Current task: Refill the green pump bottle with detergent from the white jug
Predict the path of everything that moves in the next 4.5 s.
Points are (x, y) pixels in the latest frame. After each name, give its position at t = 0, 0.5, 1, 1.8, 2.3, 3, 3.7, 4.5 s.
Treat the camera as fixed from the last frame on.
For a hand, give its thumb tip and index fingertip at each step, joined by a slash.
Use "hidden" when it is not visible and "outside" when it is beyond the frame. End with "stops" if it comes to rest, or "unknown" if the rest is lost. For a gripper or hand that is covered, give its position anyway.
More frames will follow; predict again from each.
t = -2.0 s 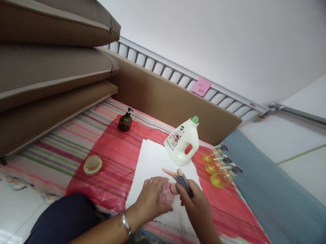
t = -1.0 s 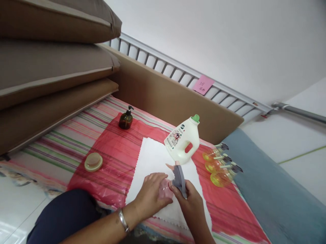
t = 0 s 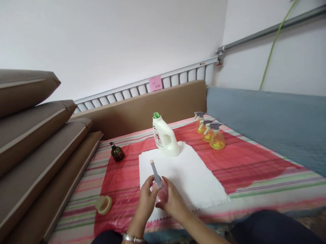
pink spray bottle: (162, 191) (158, 192) (151, 198) (153, 195) (156, 190) (160, 186) (153, 202) (153, 204)
left hand: (160, 184)/(160, 178) (156, 181)/(157, 178) (142, 184)/(144, 178) (149, 188)/(148, 184) (151, 184)/(148, 179) (142, 174)/(138, 176) (131, 179)/(128, 178) (128, 185)/(128, 182)
right hand: (158, 204)/(163, 177) (160, 205)/(158, 177) (155, 215)/(151, 179) (160, 214)/(151, 180) (160, 214)/(153, 172) (179, 202)/(169, 169) (174, 188)/(157, 193) (177, 200)/(160, 204)

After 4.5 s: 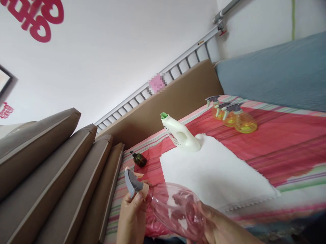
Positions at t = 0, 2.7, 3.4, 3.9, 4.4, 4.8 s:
left hand: (143, 191)/(144, 188) (141, 187)/(146, 180) (138, 193)/(143, 185) (138, 193)/(145, 185) (137, 192)/(143, 183) (139, 191)/(147, 183)

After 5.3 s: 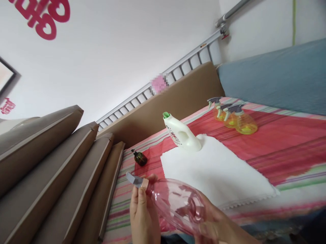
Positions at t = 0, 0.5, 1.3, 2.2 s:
left hand: (142, 185)/(148, 178) (142, 188)/(147, 179) (145, 190)/(147, 182) (140, 193)/(142, 184)
right hand: (198, 221)/(182, 186) (201, 242)/(189, 185) (195, 216)/(185, 183) (198, 214)/(178, 190)

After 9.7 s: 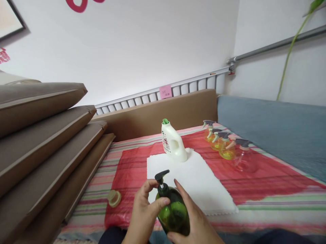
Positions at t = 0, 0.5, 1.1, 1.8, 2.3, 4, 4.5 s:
green pump bottle: (173, 211) (170, 213) (168, 221) (168, 220) (167, 223) hidden hidden
black pump head with tube: (162, 181) (155, 185) (150, 192) (153, 196) (125, 190) hidden hidden
left hand: (167, 198)/(160, 184) (166, 200)/(160, 183) (164, 206)/(164, 193) (163, 208)/(161, 192) (139, 187)/(134, 185) unknown
right hand: (178, 233)/(174, 181) (175, 232)/(171, 183) (173, 242)/(170, 189) (172, 243)/(170, 189) outside/(169, 193) (179, 149)/(182, 140) (174, 139)/(175, 139)

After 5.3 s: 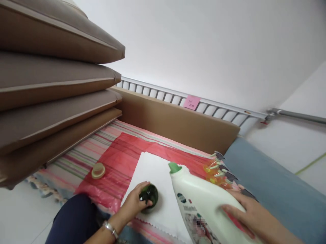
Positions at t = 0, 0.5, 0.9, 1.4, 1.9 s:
white detergent jug: (206, 207) (198, 218) (195, 218) stops
right hand: (220, 201)/(217, 199) (209, 215)/(202, 209) (203, 211)/(202, 207) (204, 209)/(202, 199) (205, 210)/(204, 199)

